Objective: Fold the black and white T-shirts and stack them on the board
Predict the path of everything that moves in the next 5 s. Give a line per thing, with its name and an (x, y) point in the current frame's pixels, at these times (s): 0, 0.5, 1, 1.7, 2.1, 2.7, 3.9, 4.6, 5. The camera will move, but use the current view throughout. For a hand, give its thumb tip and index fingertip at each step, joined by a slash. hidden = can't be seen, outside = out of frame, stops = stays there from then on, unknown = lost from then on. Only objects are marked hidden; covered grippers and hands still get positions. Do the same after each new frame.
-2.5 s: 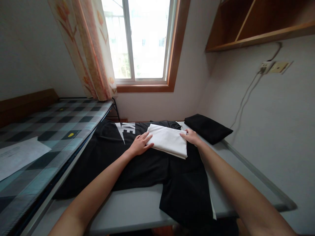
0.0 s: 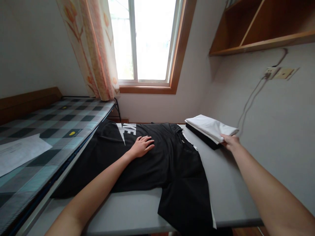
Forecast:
black Nike T-shirt: (148, 157) (148, 157) (148, 159) (147, 142) (150, 141) (150, 142) (153, 142) (152, 140) (152, 139)
left hand: (154, 146)/(154, 141) (154, 149)/(155, 141) (151, 151)/(149, 139) (126, 140)/(121, 133) (122, 138)/(118, 131) (129, 144)/(131, 135) (159, 170)/(174, 171) (159, 144)/(161, 136) (163, 149)/(165, 147)
right hand: (218, 133)/(223, 132) (200, 135)/(203, 131) (168, 151)/(169, 143) (170, 140)/(172, 133) (177, 137)/(182, 133) (178, 141)/(178, 137) (190, 140)/(187, 140) (192, 134)/(189, 138) (187, 142)/(185, 141)

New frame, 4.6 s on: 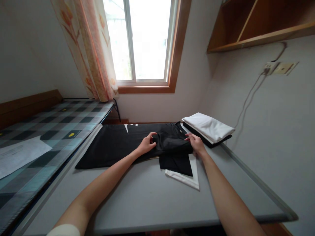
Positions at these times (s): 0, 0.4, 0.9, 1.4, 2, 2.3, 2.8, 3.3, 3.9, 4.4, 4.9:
black Nike T-shirt: (139, 140) (139, 140) (139, 140) (139, 140) (143, 143) (143, 143) (142, 152) (141, 154) (137, 154) (137, 153) (140, 142)
black T-shirt with yellow trim: (176, 165) (176, 165) (176, 165) (176, 165) (177, 167) (177, 170) (180, 189) (146, 165) stops
unfolded white T-shirt: (186, 180) (186, 180) (186, 180) (186, 180) (186, 179) (187, 183) (194, 211) stops
left hand: (155, 143)/(157, 135) (158, 149)/(160, 146) (160, 156)/(165, 148) (163, 158)/(165, 145) (139, 138)/(138, 132) (139, 140)/(138, 133) (136, 150)/(136, 141) (91, 164)/(89, 164) (60, 189)/(70, 178) (66, 172)/(72, 167) (94, 133)/(92, 139)
right hand: (188, 133)/(185, 137) (182, 141)/(182, 140) (174, 141)/(172, 138) (166, 149)/(166, 141) (170, 143)/(171, 135) (170, 146)/(171, 138) (172, 158)/(174, 148) (196, 174)/(193, 169) (199, 172)/(195, 169) (199, 159)/(195, 157) (186, 137)/(185, 138)

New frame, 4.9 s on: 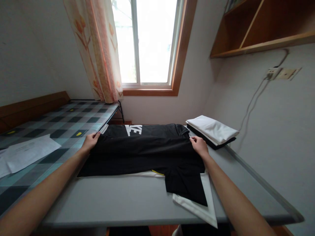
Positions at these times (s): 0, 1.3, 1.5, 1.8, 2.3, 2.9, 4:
black Nike T-shirt: (146, 142) (147, 142) (147, 142) (148, 142) (148, 142) (148, 146) (147, 155)
black T-shirt with yellow trim: (153, 163) (153, 163) (153, 163) (153, 163) (152, 164) (152, 171) (146, 193)
unfolded white T-shirt: (200, 210) (200, 210) (200, 210) (200, 210) (200, 211) (204, 224) (145, 212)
left hand: (103, 132)/(101, 138) (99, 142)/(97, 141) (108, 141)/(108, 137) (136, 146)/(137, 141) (138, 142)/(137, 135) (136, 147)/(136, 139) (139, 142)/(138, 136)
right hand: (191, 138)/(189, 139) (190, 143)/(190, 142) (191, 143)/(190, 143) (174, 145)/(173, 140) (175, 147)/(176, 140) (177, 152)/(178, 144) (172, 132)/(172, 131)

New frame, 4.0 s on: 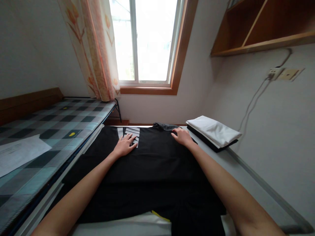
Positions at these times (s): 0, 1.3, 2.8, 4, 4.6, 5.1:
left hand: (137, 144)/(136, 137) (137, 144)/(137, 136) (157, 133)/(156, 129) (159, 131)/(158, 128) (164, 137)/(165, 133) (168, 139)/(169, 134)
right hand: (172, 134)/(172, 132) (170, 121)/(171, 118) (182, 134)/(184, 132) (183, 136)/(183, 135) (171, 139)/(172, 133) (174, 137)/(173, 134)

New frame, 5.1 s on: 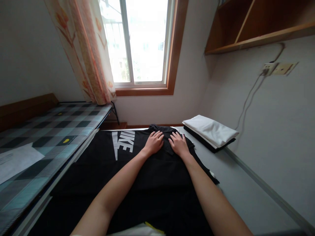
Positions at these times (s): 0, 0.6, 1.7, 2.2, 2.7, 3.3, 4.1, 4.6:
left hand: (163, 142)/(165, 136) (167, 146)/(164, 137) (165, 144)/(163, 136) (157, 137)/(156, 133) (155, 137)/(157, 136) stops
right hand: (169, 139)/(169, 135) (167, 141)/(169, 135) (167, 141)/(170, 135) (172, 139)/(175, 135) (180, 139)/(181, 136) (180, 140)/(181, 136) (180, 140)/(178, 136) (179, 139)/(178, 136)

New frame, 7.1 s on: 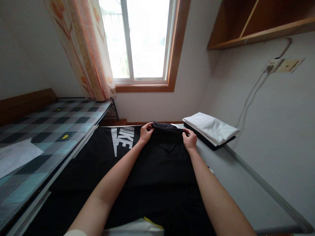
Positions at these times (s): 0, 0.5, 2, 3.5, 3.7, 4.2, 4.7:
black Nike T-shirt: (142, 161) (142, 161) (142, 160) (139, 158) stops
left hand: (153, 129)/(154, 123) (152, 128)/(154, 126) (152, 133)/(153, 127) (94, 136)/(97, 135) (89, 141)/(92, 139) (72, 162)/(79, 159) (78, 163)/(83, 158)
right hand: (184, 133)/(183, 129) (187, 133)/(184, 130) (181, 134)/(180, 133) (180, 135)/(179, 133) (182, 135)/(181, 133) (192, 154)/(188, 152) (194, 156)/(191, 153)

